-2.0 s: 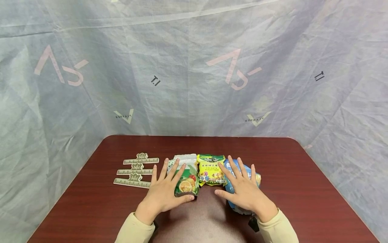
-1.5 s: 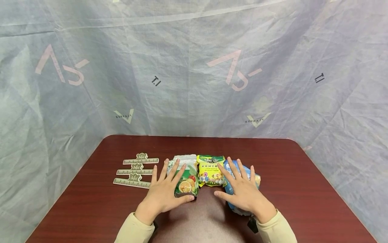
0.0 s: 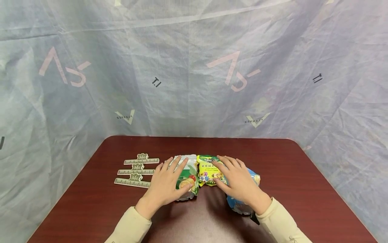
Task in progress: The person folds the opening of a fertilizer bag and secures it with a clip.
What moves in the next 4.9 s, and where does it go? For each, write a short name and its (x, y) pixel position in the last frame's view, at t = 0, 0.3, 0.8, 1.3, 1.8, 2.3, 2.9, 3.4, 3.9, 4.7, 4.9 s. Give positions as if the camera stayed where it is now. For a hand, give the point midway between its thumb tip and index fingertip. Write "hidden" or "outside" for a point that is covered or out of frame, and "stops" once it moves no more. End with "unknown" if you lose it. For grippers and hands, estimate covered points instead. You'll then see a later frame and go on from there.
left hand: (190, 172) (190, 170) (191, 164) (189, 161) (188, 159) (186, 158) (183, 157) (182, 156) stops
right hand: (214, 171) (212, 170) (207, 165) (201, 162) (199, 158) (197, 157) (194, 156) (193, 156) stops

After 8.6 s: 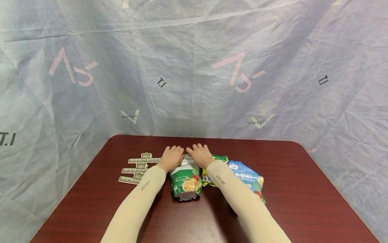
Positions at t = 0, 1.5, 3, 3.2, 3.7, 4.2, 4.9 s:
green and white fertilizer bag: (186, 177) (186, 178) (188, 180) (189, 182) (188, 184) (188, 187) (188, 192)
left hand: (184, 155) (184, 153) (187, 151) (188, 152) (186, 154) (186, 158) (184, 166)
right hand: (190, 155) (194, 154) (198, 153) (198, 154) (198, 156) (198, 160) (199, 169)

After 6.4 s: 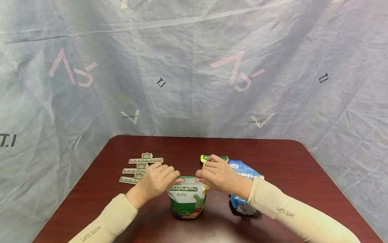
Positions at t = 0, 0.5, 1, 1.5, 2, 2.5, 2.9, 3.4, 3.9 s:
right hand: (196, 179) (196, 179) (199, 185) (200, 187) (199, 183) (197, 184) (195, 183) (195, 184) (196, 186)

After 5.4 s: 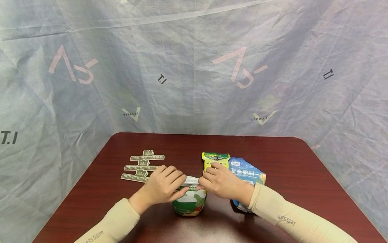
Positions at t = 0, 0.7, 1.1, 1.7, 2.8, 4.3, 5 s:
left hand: (187, 181) (188, 182) (186, 183) (183, 185) (176, 186) (168, 188) (168, 188)

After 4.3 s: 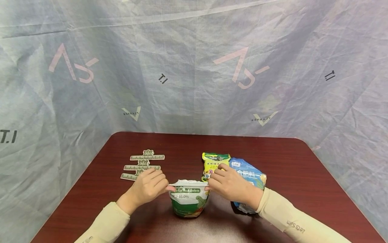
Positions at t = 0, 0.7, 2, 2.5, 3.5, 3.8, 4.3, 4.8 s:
left hand: (169, 188) (169, 189) (158, 173) (151, 172) (148, 175) stops

